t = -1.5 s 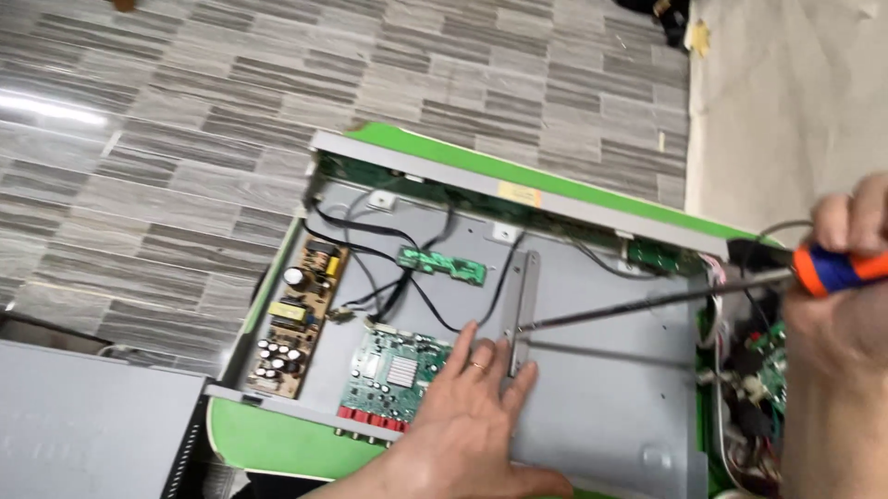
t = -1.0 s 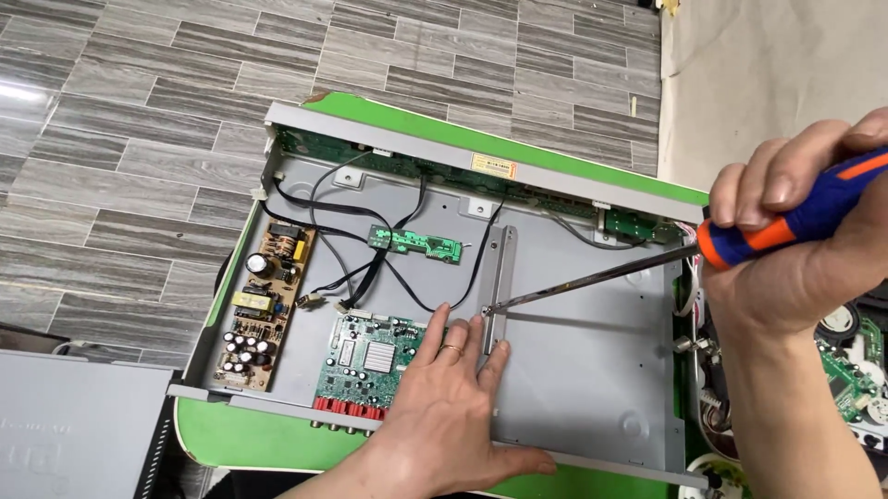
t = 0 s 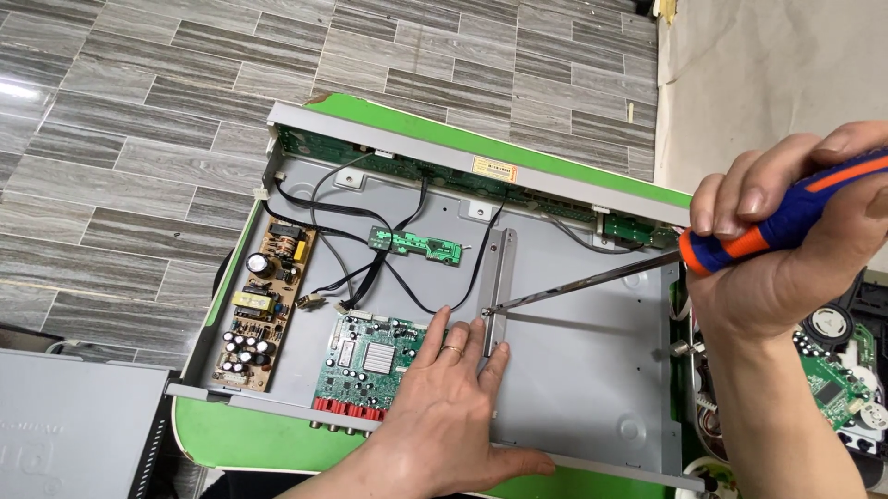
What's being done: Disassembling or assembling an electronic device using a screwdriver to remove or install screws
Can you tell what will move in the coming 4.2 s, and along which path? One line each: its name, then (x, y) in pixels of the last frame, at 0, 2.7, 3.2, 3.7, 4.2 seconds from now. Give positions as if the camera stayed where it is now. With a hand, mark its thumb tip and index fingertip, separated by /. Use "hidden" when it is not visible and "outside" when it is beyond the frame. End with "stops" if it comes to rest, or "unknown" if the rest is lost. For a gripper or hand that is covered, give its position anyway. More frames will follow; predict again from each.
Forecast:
long screwdriver with blue and orange handle: (694, 254) (792, 328) (710, 279) (682, 268) (676, 267)
left hand: (554, 465)/(499, 344) (486, 378)/(477, 337) (518, 430)/(478, 353) (517, 428)/(476, 352) (518, 430)/(471, 360)
right hand: (886, 191)/(830, 158) outside outside/(856, 188) (887, 233)/(812, 178) (876, 237)/(797, 178)

